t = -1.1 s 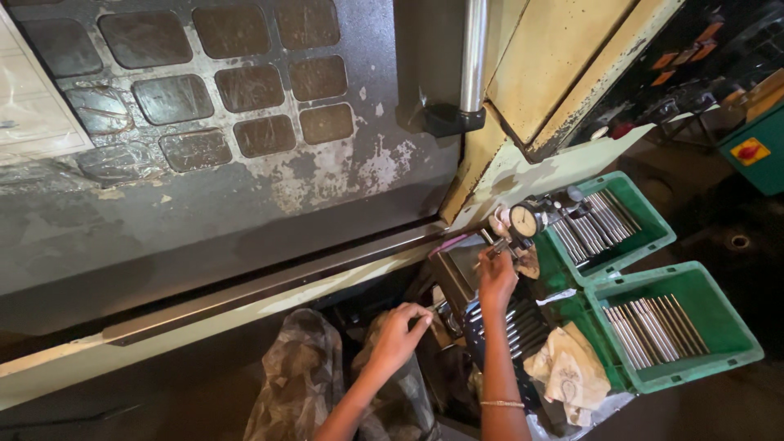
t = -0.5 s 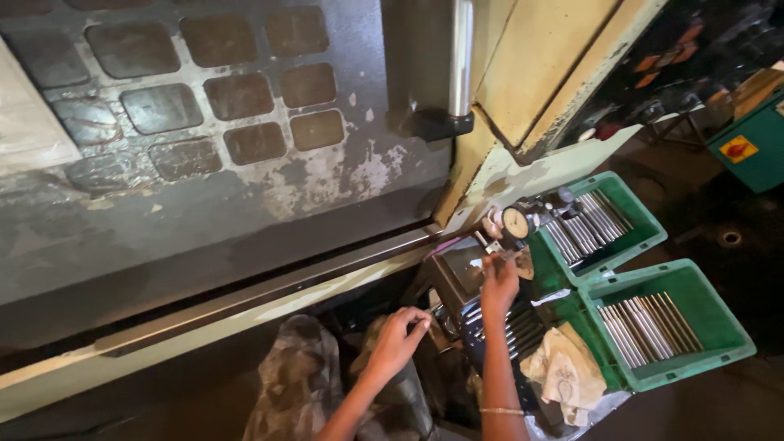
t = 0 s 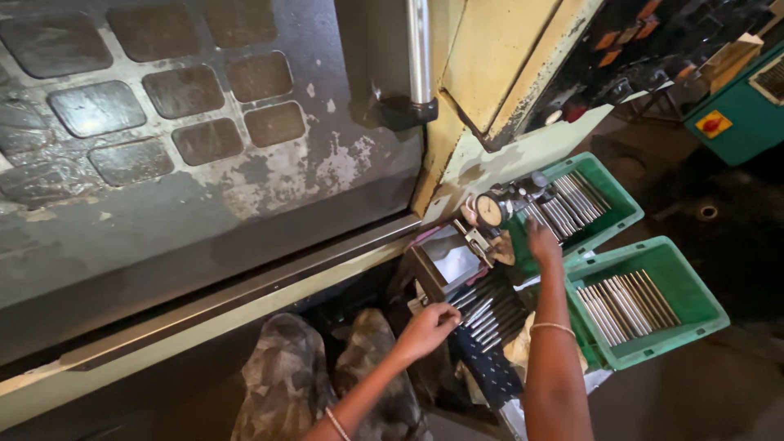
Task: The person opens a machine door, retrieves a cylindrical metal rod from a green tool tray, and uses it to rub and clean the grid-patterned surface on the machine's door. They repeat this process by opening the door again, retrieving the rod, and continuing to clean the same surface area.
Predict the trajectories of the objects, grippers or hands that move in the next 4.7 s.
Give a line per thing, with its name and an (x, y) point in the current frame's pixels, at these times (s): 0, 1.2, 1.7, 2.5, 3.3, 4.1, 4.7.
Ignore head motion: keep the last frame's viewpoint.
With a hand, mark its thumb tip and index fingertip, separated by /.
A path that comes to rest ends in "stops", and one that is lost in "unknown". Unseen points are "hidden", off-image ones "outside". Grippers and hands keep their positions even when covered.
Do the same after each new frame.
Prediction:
shiny cylindrical metal rod: (452, 310) (457, 308) (449, 295) (322, 88) stops
left hand: (461, 318)/(459, 316) (423, 312)/(435, 307) (390, 266)/(365, 221) (275, 73)/(218, 22) (277, 73)/(218, 22) (274, 74)/(217, 23) (267, 72)/(218, 23)
right hand: (527, 205)/(536, 215) (470, 312)/(475, 303) (428, 262)/(415, 248) (300, 71)/(302, 42) (308, 73)/(306, 46) stops

